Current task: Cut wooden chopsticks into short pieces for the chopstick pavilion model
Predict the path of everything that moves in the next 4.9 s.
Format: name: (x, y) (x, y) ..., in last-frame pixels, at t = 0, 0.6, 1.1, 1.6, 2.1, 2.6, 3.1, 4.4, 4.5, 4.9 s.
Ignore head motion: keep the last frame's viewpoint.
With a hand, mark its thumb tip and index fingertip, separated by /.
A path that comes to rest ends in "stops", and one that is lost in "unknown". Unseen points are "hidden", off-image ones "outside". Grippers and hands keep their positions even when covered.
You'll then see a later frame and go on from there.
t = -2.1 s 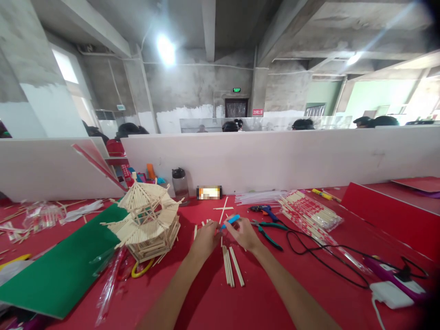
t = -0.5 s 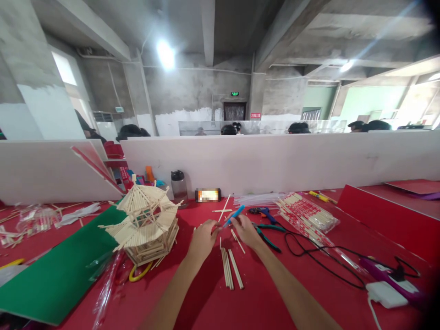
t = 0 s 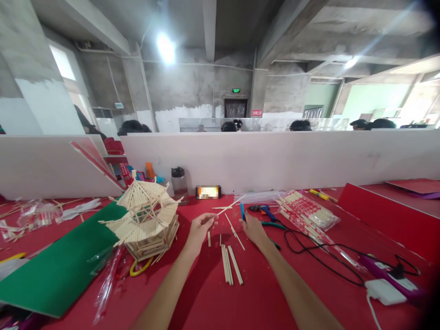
blue craft knife: (243, 212) (239, 221) stops
green-handled cutting pliers: (268, 230) (268, 230) (268, 230) (268, 230) (268, 230) (268, 230) (268, 230) (268, 230) (268, 230) (263, 222)
long wooden chopstick: (229, 206) (217, 204) (214, 205) (210, 210) (214, 209) (216, 210) stops
short chopstick piece: (221, 239) (221, 239) (219, 235) (225, 222) (221, 227) stops
left hand: (215, 218)/(216, 216) (214, 221)/(214, 214) (215, 220)/(213, 214) (215, 219)/(212, 212) (219, 221)/(217, 219) (220, 224)/(218, 220) stops
right hand: (242, 219)/(243, 218) (224, 232)/(229, 232) (226, 238)/(223, 234) (230, 223)/(225, 225) (220, 228)/(221, 229) (218, 228)/(220, 229) (219, 231)/(221, 231) (247, 221)/(250, 212) (254, 230)/(259, 218) (260, 229)/(263, 224)

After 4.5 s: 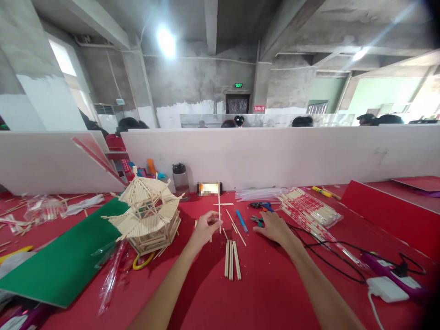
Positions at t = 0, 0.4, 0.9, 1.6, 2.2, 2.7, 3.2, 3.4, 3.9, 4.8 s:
green-handled cutting pliers: (260, 222) (265, 221) (259, 223) (239, 232) (237, 231) (229, 230) (217, 231) (210, 231) (206, 234) (198, 236)
long wooden chopstick: (219, 208) (219, 208) (226, 206) (236, 211) stops
short chopstick piece: (221, 226) (220, 226) (224, 227) (228, 232) (229, 233) stops
left hand: (224, 222)/(221, 218) (224, 222)/(220, 216) (226, 220)/(225, 211) (232, 227)/(234, 219) (234, 226)/(235, 220) (233, 227)/(234, 219) (236, 228)/(236, 220) stops
right hand: (256, 227)/(260, 215) (261, 227)/(265, 222) (244, 224)/(239, 227) (242, 233)/(238, 236) (243, 233)/(238, 235) (244, 233)/(239, 232) (246, 234)/(242, 238) (247, 233)/(241, 235) stops

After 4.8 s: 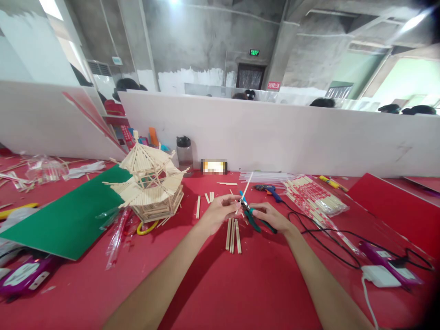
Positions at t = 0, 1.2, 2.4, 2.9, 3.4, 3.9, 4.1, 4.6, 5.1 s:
green-handled cutting pliers: (254, 216) (245, 207) (238, 203) (239, 199) (240, 204) (238, 201) (239, 199) (243, 203) (243, 204)
long wooden chopstick: (245, 192) (243, 183) (233, 182) (236, 191) (239, 177) (234, 179) (236, 173) (241, 181) (240, 181)
left hand: (243, 206)/(241, 198) (235, 203)/(236, 197) (226, 204)/(234, 194) (220, 209)/(233, 198) (228, 203)/(238, 193) (228, 197)/(240, 186) (230, 195)/(241, 184) (235, 200)/(245, 189) (235, 202)/(245, 189)
right hand: (252, 213)/(243, 213) (244, 210)/(239, 208) (237, 209)/(235, 205) (237, 212)/(234, 195) (238, 211)/(238, 208) (237, 199)/(236, 212) (237, 199)/(236, 206) (242, 203)/(242, 210) (242, 204)/(241, 209)

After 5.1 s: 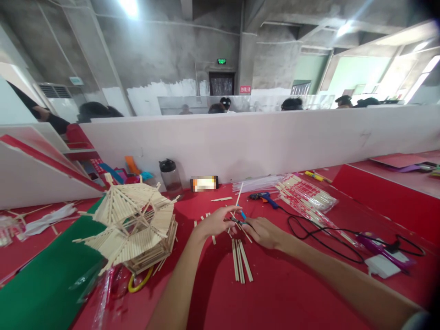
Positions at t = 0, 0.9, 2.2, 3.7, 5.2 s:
green-handled cutting pliers: (245, 225) (245, 225) (262, 217) (269, 225) (269, 225)
long wooden chopstick: (237, 201) (239, 200) (219, 206) (222, 210) (222, 214)
left hand: (236, 226)/(243, 209) (236, 225)/(244, 208) (218, 225)/(223, 214) (230, 234)/(226, 230) (217, 228)/(218, 229)
right hand: (243, 226)/(243, 229) (243, 226)/(242, 230) (260, 221)/(268, 219) (238, 230)/(235, 231) (227, 234)/(228, 232)

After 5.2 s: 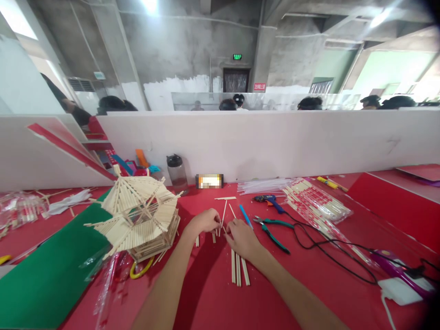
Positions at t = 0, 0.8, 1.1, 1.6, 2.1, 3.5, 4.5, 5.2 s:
long wooden chopstick: (224, 214) (226, 204) stops
left hand: (218, 227)/(219, 228) (231, 218)/(234, 217) (231, 221)/(235, 221) (231, 225)/(232, 224) (229, 223)/(230, 216) (233, 225)/(237, 214) (225, 221)/(233, 215) (218, 221)/(219, 221)
right hand: (227, 234)/(229, 233) (236, 224)/(234, 223) (235, 224)/(235, 227) (234, 226)/(231, 222) (234, 226)/(230, 222) (232, 227)/(231, 219) (232, 227)/(230, 220) (231, 228)/(231, 228)

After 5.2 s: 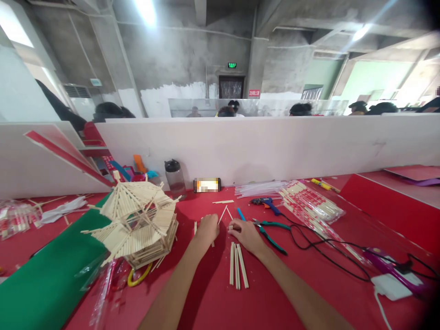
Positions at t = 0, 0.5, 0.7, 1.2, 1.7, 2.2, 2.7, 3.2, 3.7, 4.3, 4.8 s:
long wooden chopstick: (223, 214) (223, 216) (220, 214) (225, 211) (225, 215) (227, 209) (234, 205) (239, 207) (243, 206) stops
left hand: (216, 225)/(218, 225) (217, 228)/(220, 227) (216, 226)/(216, 226) (225, 221)/(223, 222) (225, 228)/(224, 225) (228, 222)/(225, 221) (231, 225)/(232, 218) (232, 227)/(231, 218) (234, 226)/(239, 215) (234, 226)/(239, 220) (233, 224)/(239, 221)
right hand: (230, 231)/(229, 231) (228, 228)/(231, 227) (230, 228)/(231, 224) (230, 228)/(232, 223) (231, 231)/(229, 227) (234, 222)/(234, 220) (233, 221)/(234, 219) (234, 220)/(236, 219) (238, 217)/(238, 217) stops

